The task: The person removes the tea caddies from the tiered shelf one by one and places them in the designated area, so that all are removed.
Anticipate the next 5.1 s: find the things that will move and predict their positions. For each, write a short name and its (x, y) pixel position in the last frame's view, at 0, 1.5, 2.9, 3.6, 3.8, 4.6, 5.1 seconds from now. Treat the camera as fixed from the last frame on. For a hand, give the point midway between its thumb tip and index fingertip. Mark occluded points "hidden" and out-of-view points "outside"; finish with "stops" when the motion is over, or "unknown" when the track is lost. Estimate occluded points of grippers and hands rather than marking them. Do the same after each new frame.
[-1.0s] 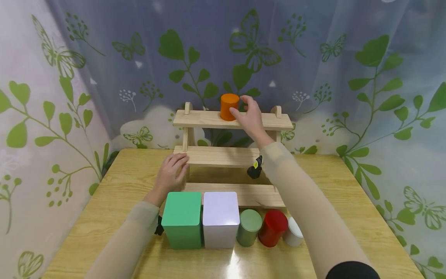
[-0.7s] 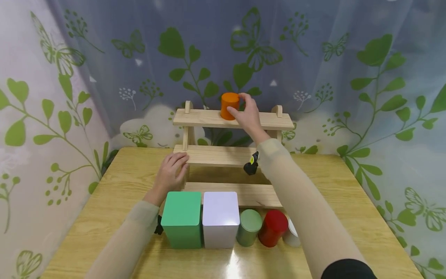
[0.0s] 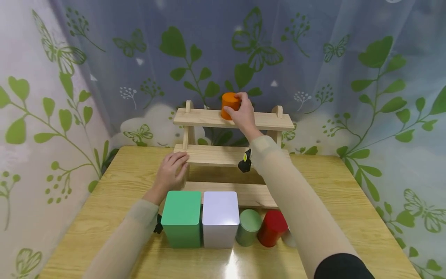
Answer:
orange cylindrical tea caddy: (230, 106) (234, 114) (238, 132) (246, 141) (248, 144) (261, 156) (271, 162)
right hand: (229, 103) (233, 110) (239, 127) (247, 137) (249, 140) (264, 151) (274, 158)

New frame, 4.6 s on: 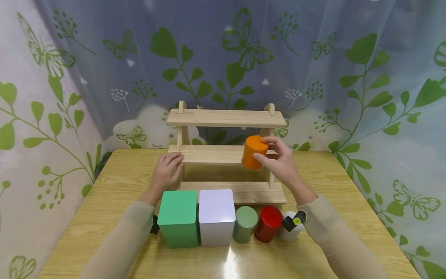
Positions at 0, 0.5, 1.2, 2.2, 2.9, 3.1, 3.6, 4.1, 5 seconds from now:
orange cylindrical tea caddy: (254, 153) (264, 158) (284, 168) (308, 186) (322, 206) (322, 211) (319, 221) (316, 226) (314, 226)
right hand: (257, 148) (267, 154) (286, 164) (310, 183) (322, 200) (323, 206) (318, 216) (315, 221) (322, 217)

